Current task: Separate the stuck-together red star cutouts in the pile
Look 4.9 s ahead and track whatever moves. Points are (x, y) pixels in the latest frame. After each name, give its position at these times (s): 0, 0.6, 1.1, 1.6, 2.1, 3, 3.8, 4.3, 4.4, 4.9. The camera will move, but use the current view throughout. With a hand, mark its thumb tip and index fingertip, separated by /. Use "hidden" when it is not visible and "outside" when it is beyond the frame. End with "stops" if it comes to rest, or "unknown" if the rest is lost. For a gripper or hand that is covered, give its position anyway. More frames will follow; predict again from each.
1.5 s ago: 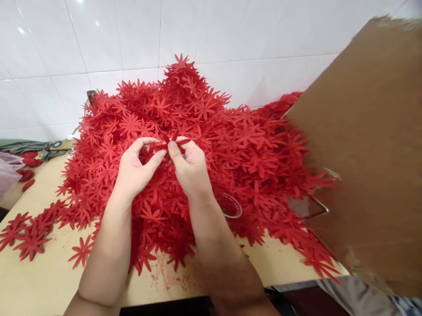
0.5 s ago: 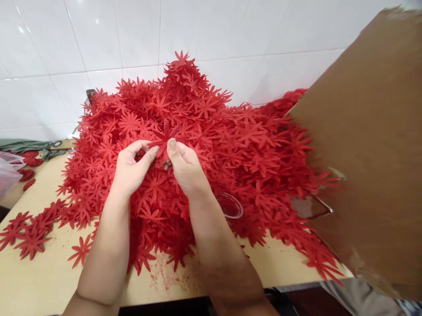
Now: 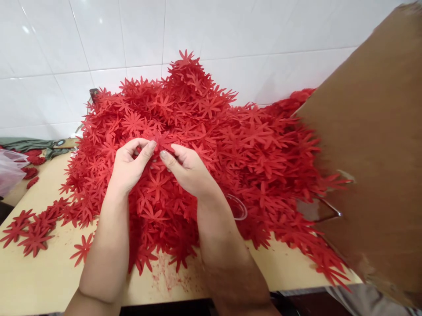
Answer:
stack of red star cutouts: (162, 145) (158, 148) (135, 138) (171, 146) (168, 144) (167, 142) (176, 144) (166, 144) (162, 144) (156, 149)
left hand: (156, 144)/(153, 152) (155, 143)/(149, 154) (128, 136)/(122, 148) (158, 147)/(155, 154) (162, 147)/(160, 147) (158, 146)/(159, 144) (172, 150)/(168, 143) (163, 144)/(162, 146) (161, 145)/(160, 147) (153, 142)/(149, 149)
right hand: (159, 153)/(158, 160) (155, 162)/(159, 171) (179, 147)/(182, 134) (165, 147)/(170, 144) (163, 142)/(174, 152) (170, 146)/(171, 140) (179, 136)/(181, 154) (166, 142)/(171, 158) (162, 145)/(170, 159) (153, 160)/(159, 159)

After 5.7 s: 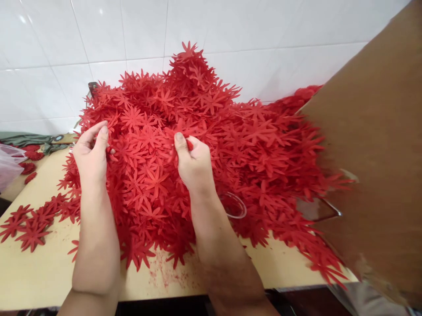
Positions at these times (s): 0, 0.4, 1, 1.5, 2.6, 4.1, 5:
stack of red star cutouts: (179, 139) (167, 138) (182, 143) (179, 141) (159, 137) (139, 130) (128, 133)
left hand: (108, 127)/(106, 123) (167, 144)/(164, 150) (151, 138)/(143, 142) (147, 132)/(137, 131) (158, 140)/(155, 144) (141, 134)/(134, 140) (125, 134)/(122, 135)
right hand: (173, 133)/(181, 154) (164, 139)/(167, 162) (170, 137)/(169, 138) (167, 140)/(167, 133) (157, 148)/(154, 154) (167, 136)/(182, 157) (160, 145)/(164, 127)

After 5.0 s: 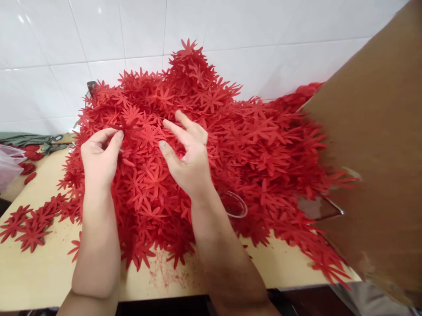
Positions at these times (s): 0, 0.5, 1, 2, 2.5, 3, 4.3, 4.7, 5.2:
stack of red star cutouts: (127, 132) (157, 138) (171, 134) (176, 137) (163, 140) (126, 137) (167, 141) (168, 138) hidden
left hand: (123, 133)/(121, 135) (153, 141)/(150, 152) (142, 133)/(140, 138) (129, 131)/(120, 131) (166, 143)/(159, 142) (133, 131)/(123, 139) (171, 138)/(158, 153) (175, 141)/(158, 155) (111, 121)/(113, 124)
right hand: (159, 144)/(163, 126) (154, 145)/(152, 138) (165, 136)/(169, 154) (169, 134)/(171, 144) (166, 135)/(176, 158) (176, 134)/(178, 137) (163, 145)/(165, 148) (175, 135)/(175, 132) (174, 138)/(168, 133)

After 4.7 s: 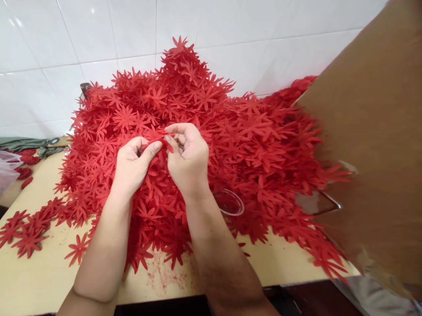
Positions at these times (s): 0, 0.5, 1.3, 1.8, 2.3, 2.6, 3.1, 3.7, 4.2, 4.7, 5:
thick stack of red star cutouts: hidden hidden (146, 142) (156, 142) (162, 139) (161, 143) (152, 145) (158, 141) (153, 144) (160, 143) (168, 138)
left hand: (166, 141)/(151, 156) (101, 124)/(105, 127) (145, 135)/(146, 126) (154, 141)/(155, 139) (125, 134)/(124, 123) (163, 148)/(160, 134) (134, 131)/(135, 139) (150, 142)/(149, 130) (138, 136)/(140, 136) (130, 137)/(131, 125) (165, 149)/(164, 137)
right hand: (167, 136)/(167, 133) (166, 139)/(160, 134) (147, 147)/(145, 151) (148, 141)/(157, 159) (158, 139)/(157, 145) (156, 141)/(165, 157) (147, 146)/(155, 159) (154, 141)/(167, 158) (144, 147)/(155, 156) (152, 144)/(162, 157) (159, 137)/(161, 151)

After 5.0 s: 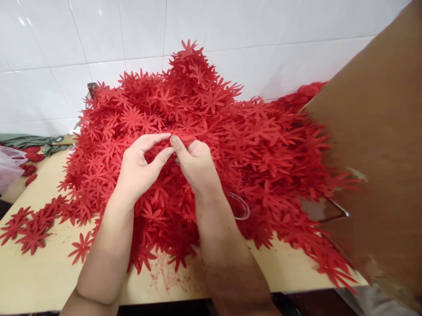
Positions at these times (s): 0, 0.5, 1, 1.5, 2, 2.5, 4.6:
thick stack of red star cutouts: (177, 139) (168, 148) (172, 143) (163, 146) (171, 143) (173, 141) (166, 142)
left hand: (174, 150)/(173, 137) (122, 130)/(122, 131) (169, 147)/(167, 135) (160, 142)/(162, 140) (117, 131)/(105, 116) (167, 146)/(168, 142) (132, 131)/(134, 121)
right hand: (169, 137)/(169, 152) (160, 150)/(162, 156) (162, 139)/(169, 157) (153, 151)/(159, 156) (166, 144)/(170, 152) (171, 133)/(176, 157) (163, 146)/(165, 151)

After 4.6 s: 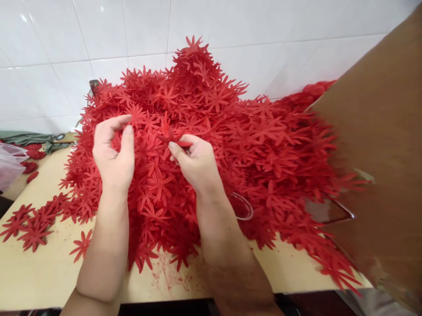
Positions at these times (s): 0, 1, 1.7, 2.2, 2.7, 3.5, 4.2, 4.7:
thick stack of red star cutouts: (170, 140) (168, 141) (174, 140) (162, 147) (177, 138) (178, 140) (173, 144) (175, 138)
red star cutout: hidden hidden hidden hidden hidden hidden (146, 124) (137, 129)
left hand: (136, 128)/(138, 118) (131, 134)/(125, 114) (172, 148)/(174, 136) (135, 128)/(134, 130) (174, 146)/(175, 137) (116, 122)/(112, 128) (136, 125)/(140, 117) (135, 125)/(130, 131)
right hand: (166, 144)/(169, 150) (165, 143)/(169, 151) (171, 136)/(175, 156) (161, 152)/(166, 159) (171, 138)/(178, 154) (166, 143)/(175, 146) (175, 132)/(178, 151) (166, 139)/(173, 144)

